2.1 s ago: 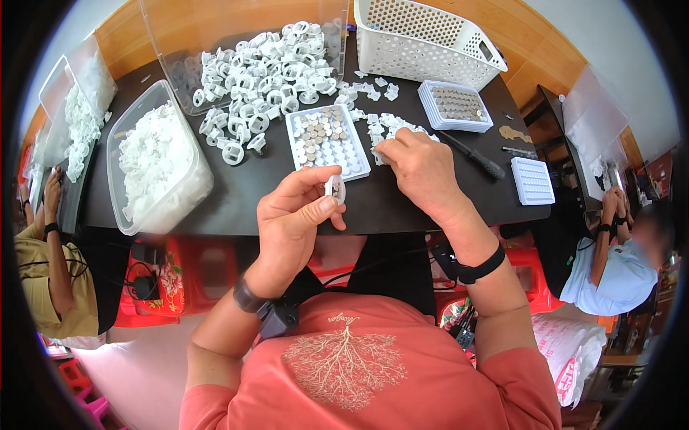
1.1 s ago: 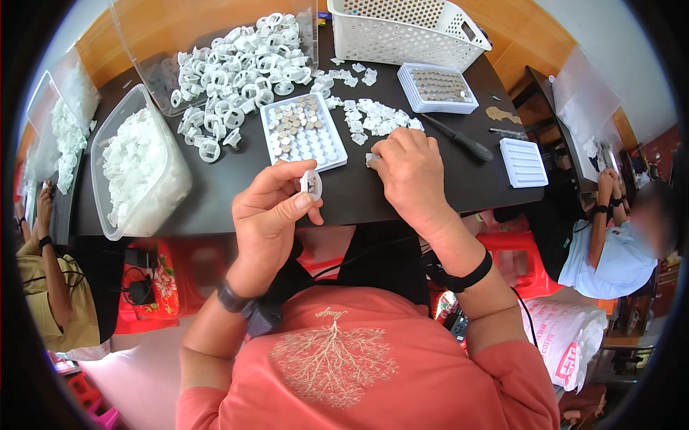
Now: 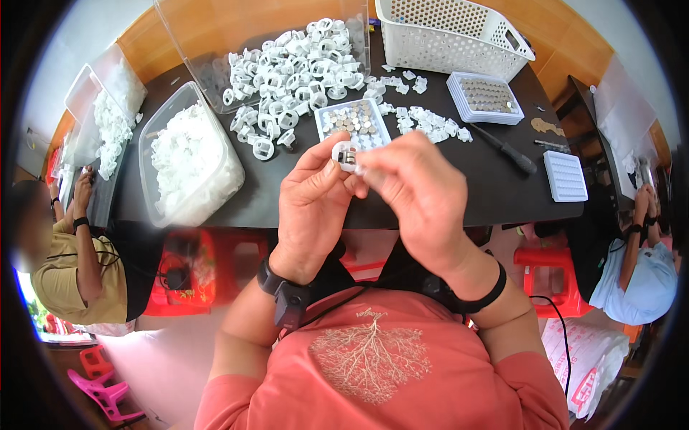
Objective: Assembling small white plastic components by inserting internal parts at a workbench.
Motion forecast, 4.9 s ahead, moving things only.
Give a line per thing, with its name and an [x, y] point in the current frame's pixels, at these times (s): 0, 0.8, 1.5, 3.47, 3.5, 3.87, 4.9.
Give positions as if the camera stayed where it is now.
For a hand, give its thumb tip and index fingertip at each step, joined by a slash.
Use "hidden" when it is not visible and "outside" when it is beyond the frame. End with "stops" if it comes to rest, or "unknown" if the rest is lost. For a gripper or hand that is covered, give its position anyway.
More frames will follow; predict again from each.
white plastic ring housing: [346, 156] [350, 172] [351, 173] hidden hidden hidden hidden
white plastic ring housing: hidden hidden hidden hidden hidden [321, 93] [316, 181]
left hand: [330, 160]/[343, 133] [335, 180]/[349, 156] [335, 180]/[347, 156] [327, 176]/[336, 161] [327, 176]/[335, 161] [327, 179]/[338, 162] [296, 183]/[317, 170]
right hand: [374, 170]/[370, 161] [361, 166]/[357, 169] [363, 169]/[359, 170] [376, 47]/[373, 43] [348, 74]/[342, 71] [332, 92]/[333, 89] [368, 144]/[372, 146]

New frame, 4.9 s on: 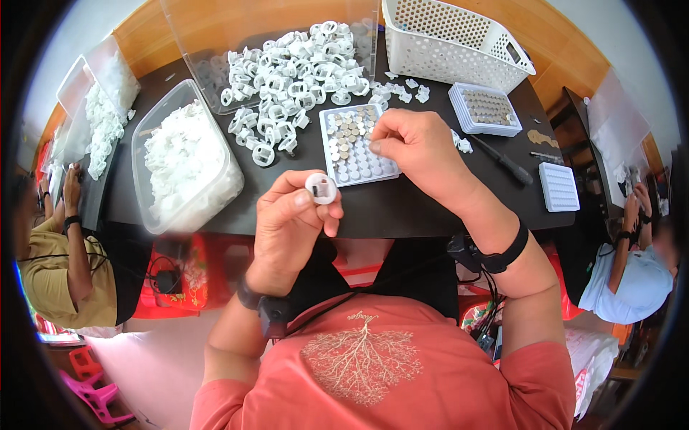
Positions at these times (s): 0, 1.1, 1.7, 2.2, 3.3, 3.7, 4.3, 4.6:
white plastic ring housing: [321, 188] [339, 179] [343, 183] [344, 191] [334, 196] [334, 191] [344, 189] [349, 184]
left hand: [302, 190]/[322, 177] [322, 182]/[337, 164] [332, 185]/[341, 170] [335, 194]/[343, 178] [317, 200]/[334, 180] [314, 192]/[334, 177] [331, 189]/[344, 173] [337, 184]/[348, 169]
right hand: [372, 152]/[376, 154] [364, 173]/[359, 178] [365, 180]/[359, 184] [356, 196]/[361, 196] [340, 199]/[345, 185] [343, 195]/[347, 187] [359, 198]/[359, 194] [362, 195]/[362, 189]

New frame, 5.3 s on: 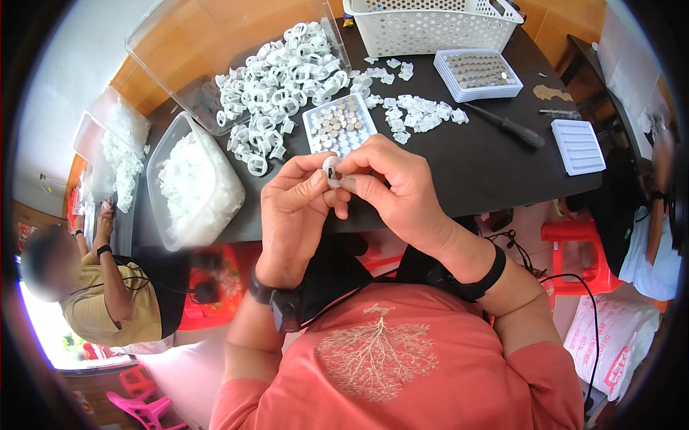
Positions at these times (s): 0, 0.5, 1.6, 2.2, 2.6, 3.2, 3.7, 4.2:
white plastic ring housing: [333, 171] [344, 150] [346, 141] [339, 161] [341, 173] [327, 176] [322, 178] [333, 159]
silver button cell battery: hidden hidden [354, 160] [347, 169] [345, 177] [334, 179] [325, 180] hidden
left hand: [315, 169]/[333, 156] [334, 145]/[340, 137] [323, 139]/[339, 125] [318, 162]/[333, 145] [329, 176]/[337, 158] [324, 188]/[326, 164] [304, 183]/[318, 160] [338, 168]/[334, 143]
right hand: [353, 178]/[346, 171] [350, 167]/[351, 152] [360, 164]/[362, 157] [358, 171]/[356, 166] [359, 174]/[358, 174] [338, 179]/[347, 176] [340, 181]/[336, 176] [348, 154]/[340, 147]

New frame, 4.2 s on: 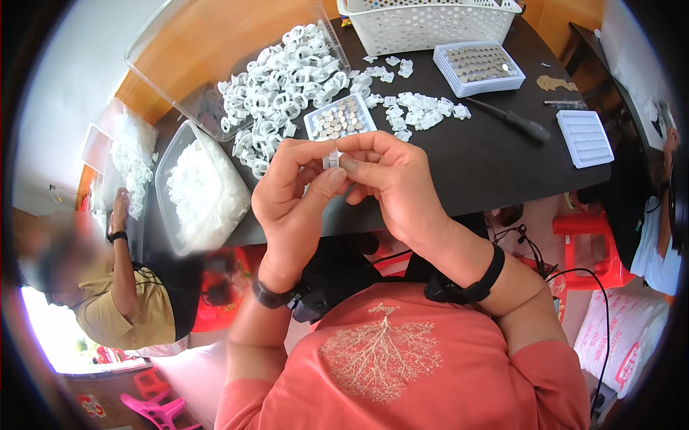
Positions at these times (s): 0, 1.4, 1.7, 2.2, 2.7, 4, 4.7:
white plastic ring housing: [332, 161] [322, 130] [321, 132] [336, 154] [334, 163] [341, 169] [339, 177]
silver button cell battery: hidden [317, 207] [317, 209] [350, 156] [340, 164] hidden hidden
left hand: [337, 171]/[332, 146] [303, 137]/[315, 116] [299, 139]/[314, 119] [314, 161]/[328, 136] [322, 171]/[328, 148] [329, 169]/[340, 155] [326, 176]/[335, 163]
right hand: [346, 156]/[339, 149] [330, 208]/[329, 202] [331, 215]/[326, 204] [355, 162]/[355, 157] [351, 165]/[346, 162] [356, 178]/[353, 170] [354, 188]/[351, 182]

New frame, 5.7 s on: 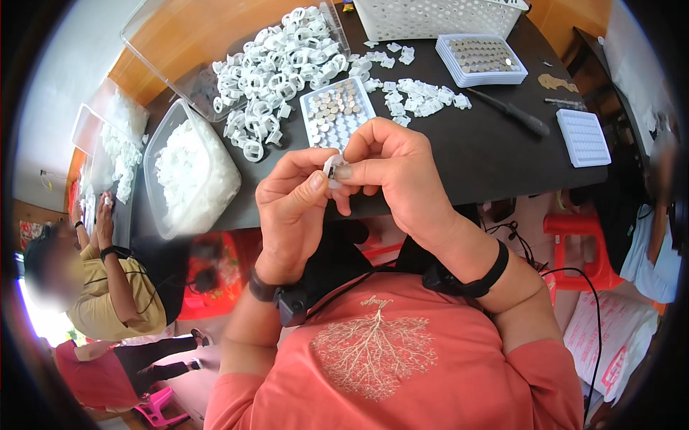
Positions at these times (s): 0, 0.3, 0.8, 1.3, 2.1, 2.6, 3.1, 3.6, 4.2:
white plastic ring housing: [335, 170] [322, 169] [290, 164] [286, 163] [304, 159] [291, 125] [303, 125] [319, 129] [329, 145]
silver button cell battery: hidden [324, 170] [291, 165] [287, 164] [305, 160] hidden hidden hidden hidden
silver button cell battery: hidden hidden hidden hidden [335, 136] [290, 214] [293, 215] [301, 213] [334, 143]
left hand: [319, 174]/[333, 154] [302, 168]/[323, 152] [268, 165]/[289, 148] [265, 165]/[283, 148] [278, 158]/[303, 144] [268, 130]/[285, 112] [281, 129]/[298, 109] [297, 132]/[313, 116] [312, 147]/[325, 131]
right hand: [343, 166]/[355, 161] [332, 165]/[342, 162] [334, 136]/[341, 127] [338, 143]/[326, 141] [342, 135]/[341, 137] [298, 220]/[296, 217] [305, 218]/[303, 212] [317, 216]/[312, 204] [350, 141]/[348, 140]

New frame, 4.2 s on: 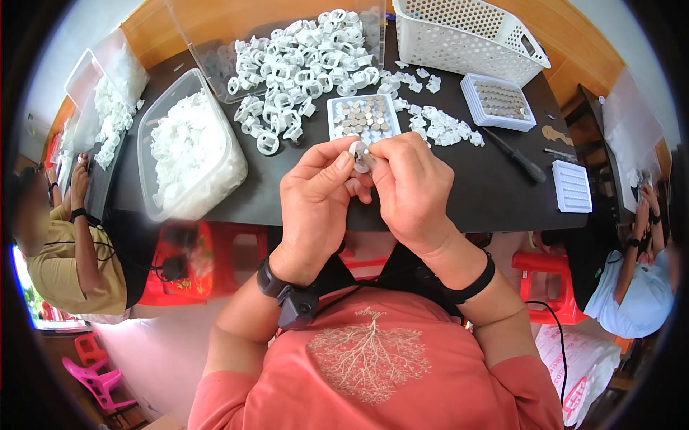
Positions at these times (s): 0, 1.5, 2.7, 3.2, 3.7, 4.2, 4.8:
white plastic ring housing: [360, 156] [387, 176] [398, 181] [403, 182] [391, 186] [392, 187] [389, 178]
left hand: [343, 154]/[355, 140] [369, 173]/[385, 163] [401, 191]/[403, 169] [392, 185]/[401, 173] [378, 186]/[390, 167] [379, 188]/[391, 169] [374, 180]/[388, 162]
right hand: [380, 156]/[381, 154] [397, 185]/[398, 171] [410, 200]/[416, 183] [402, 207]/[412, 194] [430, 137]/[423, 133] [427, 158]/[427, 155] [432, 243]/[440, 231]

